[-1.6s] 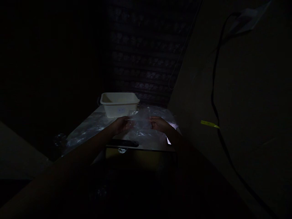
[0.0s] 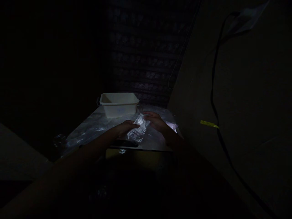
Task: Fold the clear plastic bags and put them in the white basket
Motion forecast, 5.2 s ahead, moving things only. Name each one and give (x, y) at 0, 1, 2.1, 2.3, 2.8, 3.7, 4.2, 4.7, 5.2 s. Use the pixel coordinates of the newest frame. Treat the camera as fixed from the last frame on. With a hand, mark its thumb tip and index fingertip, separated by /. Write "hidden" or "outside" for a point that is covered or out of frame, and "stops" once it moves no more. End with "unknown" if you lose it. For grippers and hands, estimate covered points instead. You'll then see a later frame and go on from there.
clear plastic bag: (139, 128) (141, 121) (139, 122) (140, 121) (142, 121) (139, 116) (139, 119) (139, 120) (149, 111)
left hand: (140, 126)/(141, 126) (137, 120)/(135, 122) (134, 121)/(135, 119) (135, 121)/(134, 117) (139, 123)/(138, 122) (138, 122)/(138, 122) (137, 122)/(134, 123) (135, 121)/(133, 121) (115, 108)/(114, 98)
right hand: (145, 117)/(144, 114) (143, 120)/(145, 122) (145, 121)/(144, 118) (146, 118)/(145, 117) (144, 118)/(144, 119) (141, 120)/(143, 121) (143, 119)/(143, 119) (144, 118)/(144, 119) (153, 111)/(153, 112)

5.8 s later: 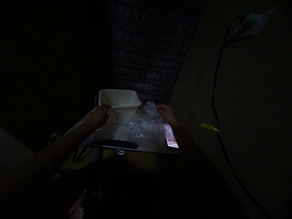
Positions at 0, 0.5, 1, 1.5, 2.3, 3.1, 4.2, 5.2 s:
clear plastic bag: (151, 109) (118, 106) (112, 112) (113, 110) hidden hidden hidden hidden
clear plastic bag: (146, 128) (146, 128) (146, 128) (146, 128) (146, 128) (142, 128) (144, 126) (141, 124)
left hand: (108, 115)/(111, 107) (107, 125)/(112, 118) (105, 127)/(111, 120) (106, 123)/(111, 116) (111, 113)/(109, 102) (134, 126)/(133, 127) (143, 117)/(142, 117) (136, 111)/(134, 113)
right hand: (157, 109)/(155, 109) (123, 103)/(122, 103) (113, 110)/(113, 110) (122, 102)/(120, 103) unknown

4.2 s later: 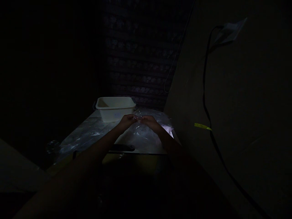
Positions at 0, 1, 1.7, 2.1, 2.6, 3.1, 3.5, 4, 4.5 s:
clear plastic bag: (141, 129) (138, 127) (136, 129) (141, 131) (142, 132) (135, 130) (129, 126) (135, 126) (136, 125)
left hand: (139, 120)/(138, 120) (132, 115)/(131, 117) (122, 114)/(120, 113) (123, 121)/(120, 117) (131, 130)/(131, 128) (127, 119)/(127, 115) (121, 117)/(121, 113) (123, 115)/(124, 115) (122, 116)/(124, 115)
right hand: (140, 121)/(139, 121) (143, 121)/(144, 122) (150, 117)/(149, 118) (155, 117)/(154, 117) (156, 117)/(154, 116) (133, 129)/(134, 114) (130, 129)/(130, 118) (146, 111)/(144, 111) (147, 111)/(145, 111)

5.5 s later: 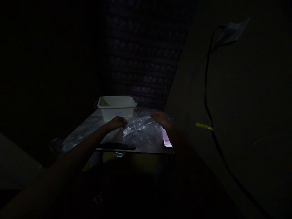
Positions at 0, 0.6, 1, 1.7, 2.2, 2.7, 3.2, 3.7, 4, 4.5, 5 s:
clear plastic bag: (139, 131) (136, 142) (142, 141) (137, 136) (138, 129) (132, 122) (128, 119) (135, 130) (137, 135) (140, 133) (141, 132)
left hand: (127, 125)/(127, 124) (132, 134)/(132, 130) (133, 148)/(133, 139) (135, 137)/(135, 132) (134, 120)/(135, 121) (128, 113)/(129, 114) (120, 109)/(120, 110) (128, 127)/(128, 121) (126, 131)/(129, 126) (131, 134)/(134, 131) (131, 132)/(131, 127)
right hand: (150, 115)/(152, 118) (147, 131)/(150, 132) (148, 132)/(149, 134) (139, 131)/(137, 132) (140, 119)/(137, 115) (136, 133)/(136, 119) (138, 115)/(137, 119) (145, 125)/(144, 124) (146, 126)/(145, 126) (149, 125)/(148, 129) (154, 127)/(154, 129)

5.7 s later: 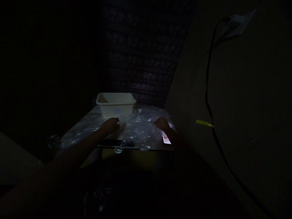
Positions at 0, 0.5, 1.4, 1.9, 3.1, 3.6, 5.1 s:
clear plastic bag: (137, 129) (134, 130) (131, 132) (131, 132) (132, 132) (131, 132) (140, 125)
left hand: (119, 125)/(120, 123) (124, 123)/(124, 121) (123, 133)/(119, 139) (119, 141)/(114, 147) (124, 143)/(125, 132) (126, 151)/(127, 138) (145, 135)/(144, 128)
right hand: (155, 123)/(155, 127) (143, 124)/(142, 125) (127, 121)/(126, 121) (128, 122)/(127, 122) (133, 125)/(134, 121) (131, 124)/(134, 117) (153, 118)/(153, 113)

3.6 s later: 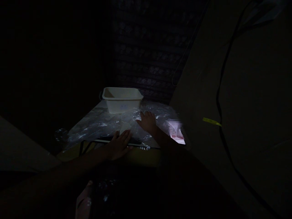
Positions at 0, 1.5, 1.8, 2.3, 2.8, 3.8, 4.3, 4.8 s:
clear plastic bag: (137, 129) (147, 122) (147, 122) (144, 123) (146, 127) (146, 127) (147, 128) (144, 128)
left hand: (132, 148)/(133, 135) (152, 133)/(150, 125) (158, 136)/(155, 126) (155, 134)/(151, 129) (142, 126)/(149, 120) (141, 129)/(146, 123) (140, 128)/(144, 122) (128, 130)/(133, 125)
right hand: (137, 121)/(141, 113) (160, 115)/(160, 109) (159, 115)/(158, 109) (148, 116)/(148, 116) (153, 121)/(154, 118) (152, 120)/(153, 117) (156, 122)/(155, 118) (159, 128)/(153, 123)

